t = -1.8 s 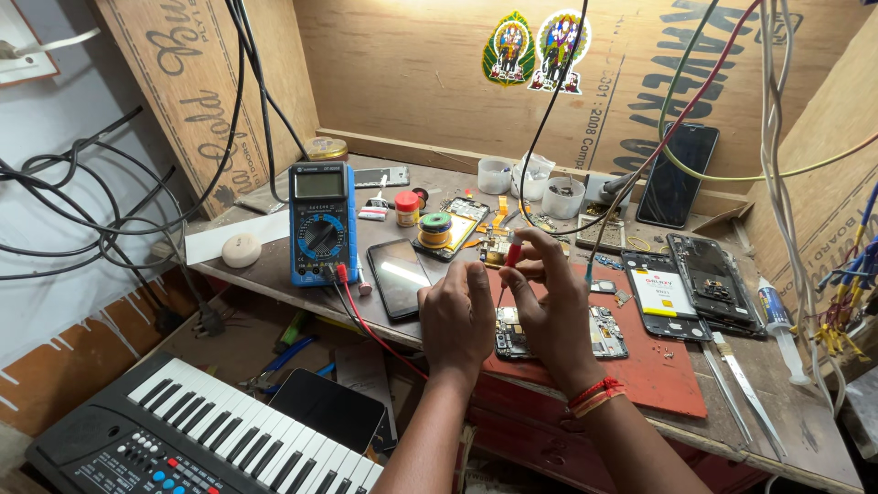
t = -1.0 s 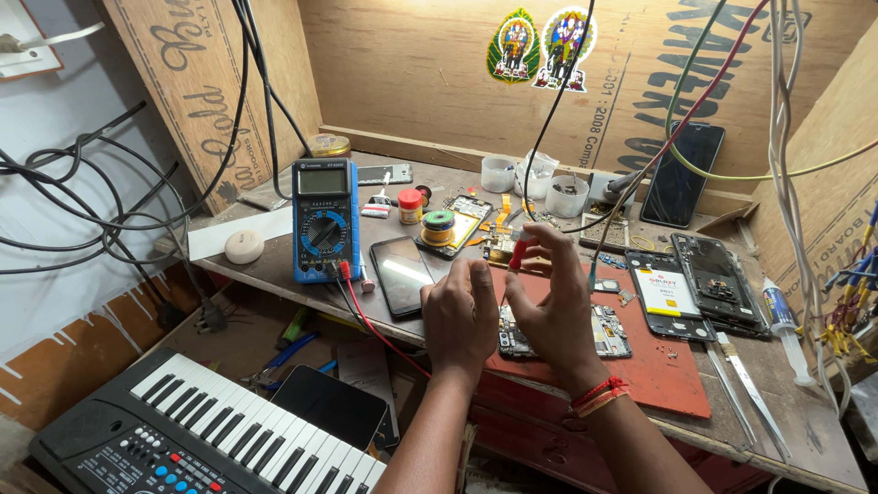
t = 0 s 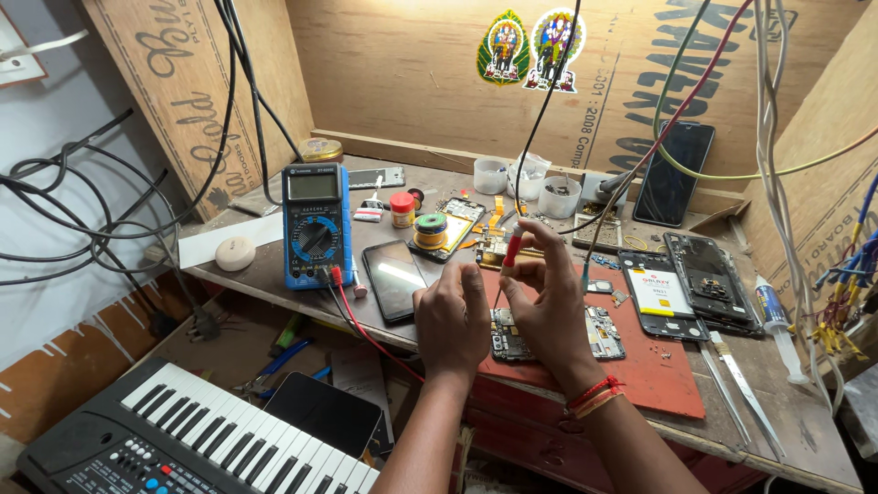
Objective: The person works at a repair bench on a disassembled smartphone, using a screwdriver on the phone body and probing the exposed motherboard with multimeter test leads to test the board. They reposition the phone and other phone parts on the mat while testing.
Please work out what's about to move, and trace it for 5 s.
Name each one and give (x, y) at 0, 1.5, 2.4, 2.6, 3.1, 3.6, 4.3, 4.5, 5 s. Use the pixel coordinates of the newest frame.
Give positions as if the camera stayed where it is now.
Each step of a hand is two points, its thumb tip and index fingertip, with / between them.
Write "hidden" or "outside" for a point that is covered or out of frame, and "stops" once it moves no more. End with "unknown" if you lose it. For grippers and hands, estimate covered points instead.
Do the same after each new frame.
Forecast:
right hand: (500, 279)/(523, 221) (514, 277)/(539, 225) (512, 302)/(525, 297) (508, 308)/(527, 296) (491, 309)/(501, 294) (482, 316)/(485, 292) (489, 302)/(505, 290) (489, 306)/(505, 294) (470, 322)/(477, 298)

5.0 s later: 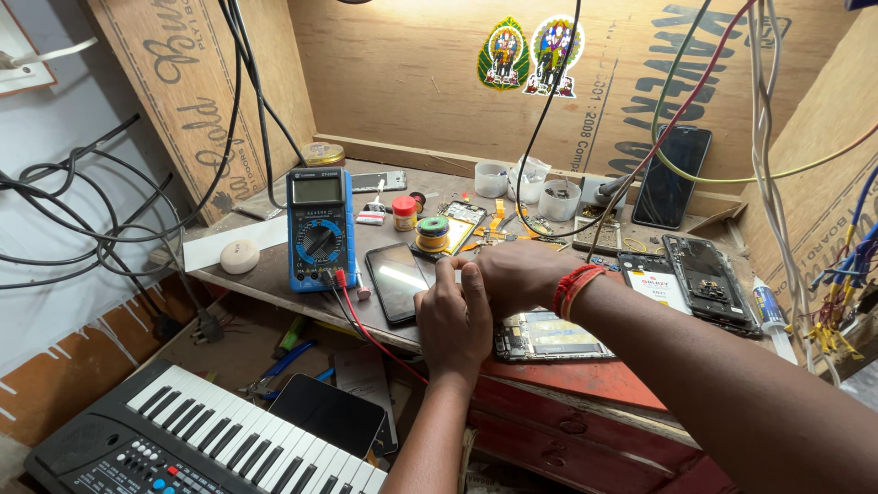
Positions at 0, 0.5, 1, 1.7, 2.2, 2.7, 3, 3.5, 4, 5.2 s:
red and white screwdriver: hidden hidden hidden hidden (498, 272) (502, 262) (501, 261) (502, 258) (492, 260) (493, 255)
left hand: (471, 261)/(471, 268) (471, 261)/(469, 268) (467, 259)/(466, 268) (466, 261)/(464, 270) (461, 259)/(462, 267) (459, 260)/(465, 263) (461, 258)/(465, 262) (463, 257)/(466, 265) (462, 255)/(466, 264) (452, 257)/(458, 261)
right hand: (479, 317)/(486, 295) (476, 317)/(469, 287) (472, 316)/(470, 291) (488, 314)/(484, 305) (497, 251)/(490, 203) (504, 256)/(520, 230) (501, 258)/(516, 231) (502, 253)/(516, 228) (483, 261)/(497, 224) (489, 269)/(503, 217)

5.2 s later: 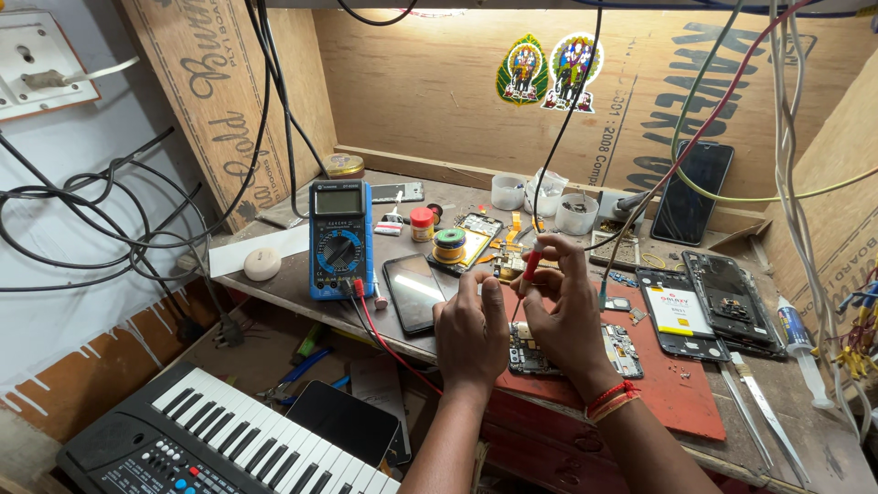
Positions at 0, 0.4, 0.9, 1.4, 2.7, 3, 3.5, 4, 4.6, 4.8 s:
left hand: (492, 277)/(493, 279) (494, 277)/(493, 281) (493, 278)/(493, 281) (493, 276)/(492, 283) (485, 278)/(472, 279) stops
right hand: (524, 288)/(539, 239) (517, 287)/(533, 241) (537, 290)/(552, 244) (524, 277)/(516, 270) (491, 325)/(486, 302) (495, 326)/(492, 306) (492, 333)/(477, 306) (511, 326)/(507, 320) (499, 326)/(514, 313) (496, 333)/(491, 306)

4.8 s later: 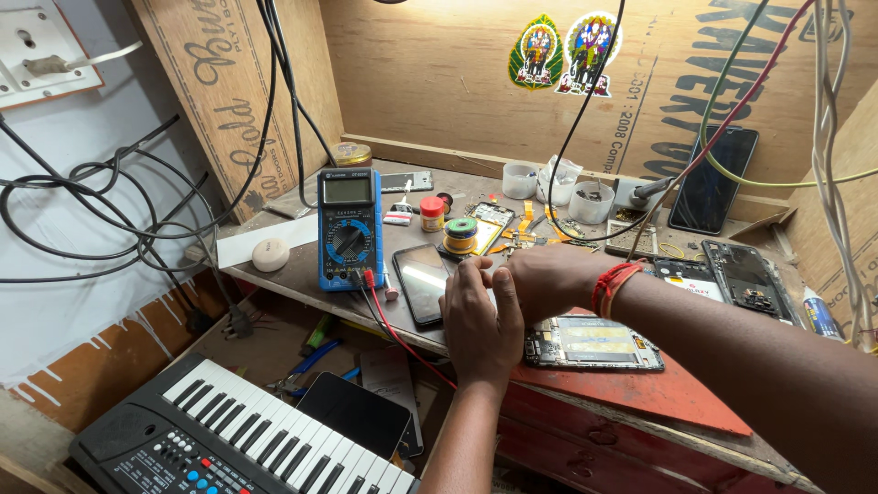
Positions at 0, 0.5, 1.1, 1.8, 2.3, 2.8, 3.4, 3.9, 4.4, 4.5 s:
red and white screwdriver: hidden hidden (709, 335) (697, 286) (628, 277) (622, 278) (613, 277) (611, 275) (606, 283) (609, 292)
left hand: (505, 267)/(489, 265) (501, 267)/(487, 263) (504, 264)/(497, 277) (504, 266)/(500, 280) (501, 266)/(505, 294) (500, 269)/(505, 299) (491, 265)/(493, 290) stops
right hand: (509, 320)/(504, 293) (518, 318)/(521, 302) (700, 352)/(697, 343) (696, 303)/(675, 251) (633, 262)/(665, 233) (626, 262)/(658, 243) (617, 256)/(643, 238) (608, 259)/(642, 245) (606, 263)/(638, 253) (616, 262)/(643, 258)

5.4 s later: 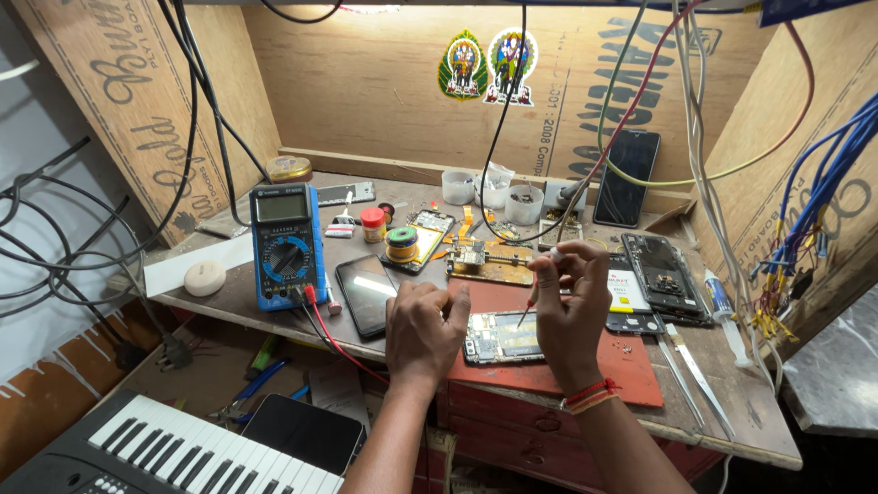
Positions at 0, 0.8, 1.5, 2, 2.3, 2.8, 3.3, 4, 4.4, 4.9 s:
red and white screwdriver: (538, 285) (616, 282) (616, 322) (539, 353) (523, 350) (511, 347) stops
right hand: (539, 260)/(559, 252) (631, 267)/(630, 240) (584, 279)/(569, 284) (523, 361)/(511, 343) (528, 367)/(516, 343) (512, 360)/(508, 338) (505, 368)/(510, 340) (511, 362)/(508, 339) (517, 355)/(507, 340) (505, 364)/(508, 341)

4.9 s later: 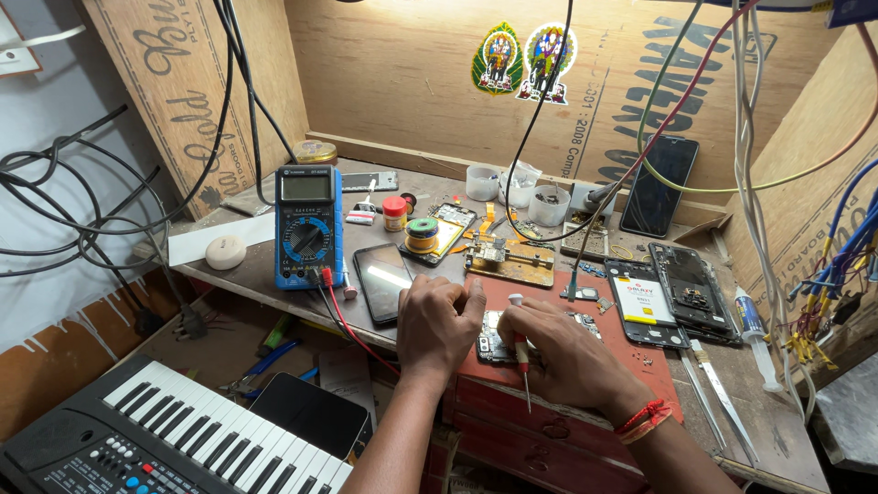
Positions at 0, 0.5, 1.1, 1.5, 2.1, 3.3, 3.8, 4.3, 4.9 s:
red and white screwdriver: (521, 351) (523, 345) (614, 294) (641, 292) (645, 287) (535, 318) (523, 320) (524, 328) hidden
phone frame with motherboard: (532, 339) (532, 339) (539, 338) (536, 338) (505, 302) (386, 256) (400, 269) (387, 241) (343, 209)
silver-backed phone display panel: hidden hidden hidden hidden (542, 348) (536, 348) (538, 351) (534, 351) (364, 289)
left hand: (479, 283)/(463, 315) (477, 283)/(464, 316) (512, 369)/(496, 309) (506, 365)/(490, 306) (465, 334)/(457, 281) (340, 300)/(327, 235) (344, 309)/(344, 231) (329, 286)/(330, 222) (289, 259)/(285, 199)
right hand: (512, 366)/(518, 341) (526, 364)/(518, 334) (589, 291)/(615, 276) (614, 287)/(644, 272) (611, 270)/(642, 264) (536, 376)/(521, 306) (543, 378)/(534, 315) (538, 381)/(527, 315) (338, 294)/(372, 257)

